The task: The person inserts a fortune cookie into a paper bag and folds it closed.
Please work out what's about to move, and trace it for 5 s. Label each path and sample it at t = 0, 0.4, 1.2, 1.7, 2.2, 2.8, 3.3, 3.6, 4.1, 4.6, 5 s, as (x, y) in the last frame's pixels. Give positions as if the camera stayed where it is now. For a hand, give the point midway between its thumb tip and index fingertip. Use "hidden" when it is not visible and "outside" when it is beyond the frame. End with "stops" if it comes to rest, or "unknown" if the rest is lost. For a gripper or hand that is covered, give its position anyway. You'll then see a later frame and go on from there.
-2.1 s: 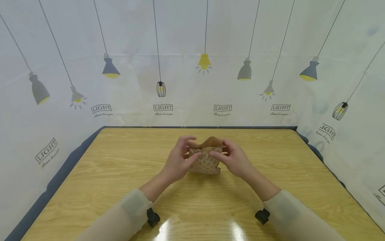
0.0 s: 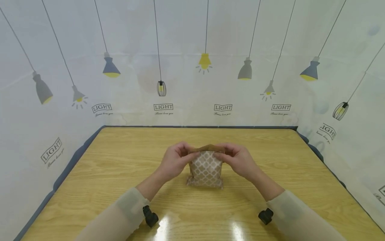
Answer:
brown patterned paper bag: (205, 168) (205, 171) (205, 177) (207, 175) (206, 175) (207, 175) (206, 176) (206, 174) (205, 173) stops

